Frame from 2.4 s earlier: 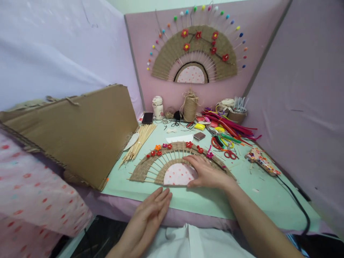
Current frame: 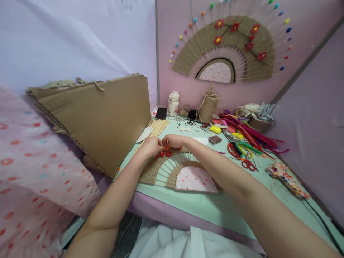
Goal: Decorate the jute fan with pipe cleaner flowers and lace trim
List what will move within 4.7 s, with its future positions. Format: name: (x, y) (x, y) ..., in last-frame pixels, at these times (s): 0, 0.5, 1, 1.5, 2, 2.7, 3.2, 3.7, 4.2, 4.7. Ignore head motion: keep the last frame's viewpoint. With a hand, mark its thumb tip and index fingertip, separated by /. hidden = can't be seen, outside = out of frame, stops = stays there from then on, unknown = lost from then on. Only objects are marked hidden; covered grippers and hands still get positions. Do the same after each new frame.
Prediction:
left hand: (163, 148)/(162, 150) (164, 150)/(162, 151) (165, 150)/(162, 151) (160, 160)/(161, 159) (190, 214)/(191, 198) (162, 148)/(160, 148) (164, 151)/(161, 150) stops
right hand: (169, 146)/(163, 149) (170, 147)/(165, 149) (167, 149)/(164, 148) (188, 156)/(184, 150) (210, 195)/(195, 163) stops

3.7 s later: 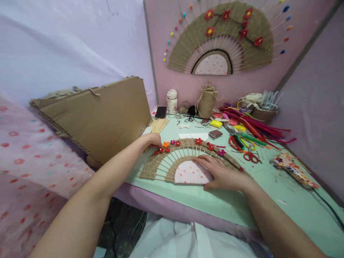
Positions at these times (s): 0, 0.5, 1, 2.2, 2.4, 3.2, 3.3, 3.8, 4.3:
left hand: (162, 149)/(158, 147) (162, 150)/(158, 146) (162, 151)/(158, 146) (163, 151)/(158, 145) (162, 151)/(158, 145) (164, 150)/(158, 146) (163, 148)/(158, 146) (158, 146)/(158, 148) (155, 146)/(156, 146)

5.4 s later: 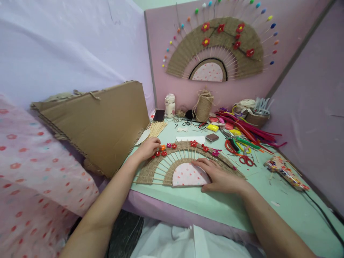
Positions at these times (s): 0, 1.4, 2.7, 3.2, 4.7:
jute fan with pipe cleaner flowers and bare skewer tips: (187, 161) (187, 161) (187, 161) (187, 161) (191, 153)
left hand: (155, 147)/(162, 150) (162, 147)/(162, 148) (162, 148)/(164, 149) (162, 148)/(161, 151) (192, 197)/(190, 188)
right hand: (205, 190)/(192, 163) (165, 146)/(165, 147) (165, 146)/(165, 147) (165, 146)/(165, 148) (210, 180)/(198, 152)

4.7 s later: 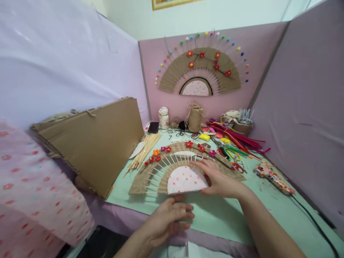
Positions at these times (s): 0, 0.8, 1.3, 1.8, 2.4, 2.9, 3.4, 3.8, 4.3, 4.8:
jute fan with pipe cleaner flowers and bare skewer tips: (184, 164) (190, 120) (196, 127) (195, 129) (197, 129) (195, 129) (184, 126) (179, 133) (175, 133) (174, 136)
left hand: (186, 210)/(184, 200) (181, 136)/(177, 138) (190, 144)/(187, 139) (190, 145)/(186, 137) (193, 146)/(190, 137) (190, 144)/(190, 139) (179, 141)/(178, 136) (173, 151)/(171, 142) (169, 152)/(167, 143) (167, 153)/(167, 146)
right hand: (203, 191)/(191, 163) (204, 144)/(206, 145) (210, 141)/(211, 138) (209, 142)/(209, 139) (212, 141)/(213, 138) (212, 141)/(212, 138) (207, 159)/(206, 158) (241, 153)/(238, 155) (237, 153)/(236, 155) (244, 153)/(241, 155)

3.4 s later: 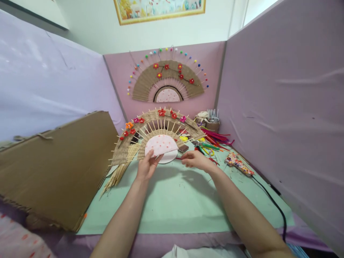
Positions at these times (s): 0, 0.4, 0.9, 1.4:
jute fan with pipe cleaner flowers and bare skewer tips: (160, 133) (156, 141) (153, 142) (152, 144)
left hand: (154, 150)/(152, 144) (149, 160)/(147, 151) (147, 162)/(144, 153) (144, 164)/(144, 156)
right hand: (182, 162)/(182, 160) (209, 150)/(208, 152) (207, 150)/(207, 153) (211, 149)/(211, 152)

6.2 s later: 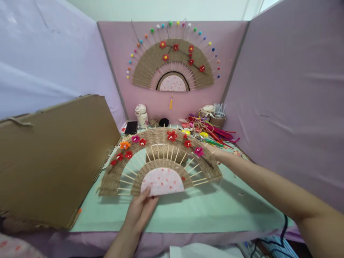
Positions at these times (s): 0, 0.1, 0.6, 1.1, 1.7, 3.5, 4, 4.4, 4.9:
jute fan with pipe cleaner flowers and bare skewer tips: (161, 163) (161, 159) (166, 156) (167, 158) (167, 158) (166, 149) (164, 148) (166, 151) (162, 151)
left hand: (151, 186)/(149, 175) (152, 180)/(151, 170) (157, 173)/(158, 166) (157, 187)/(159, 185) (156, 186)/(158, 183) (162, 170)/(163, 171) (162, 170)/(158, 173) (166, 172)/(163, 175) (164, 171)/(163, 170)
right hand: (192, 151)/(191, 150) (198, 137)/(194, 141) (189, 135)/(187, 135) (190, 133)/(188, 133) (189, 128)/(187, 133) unknown

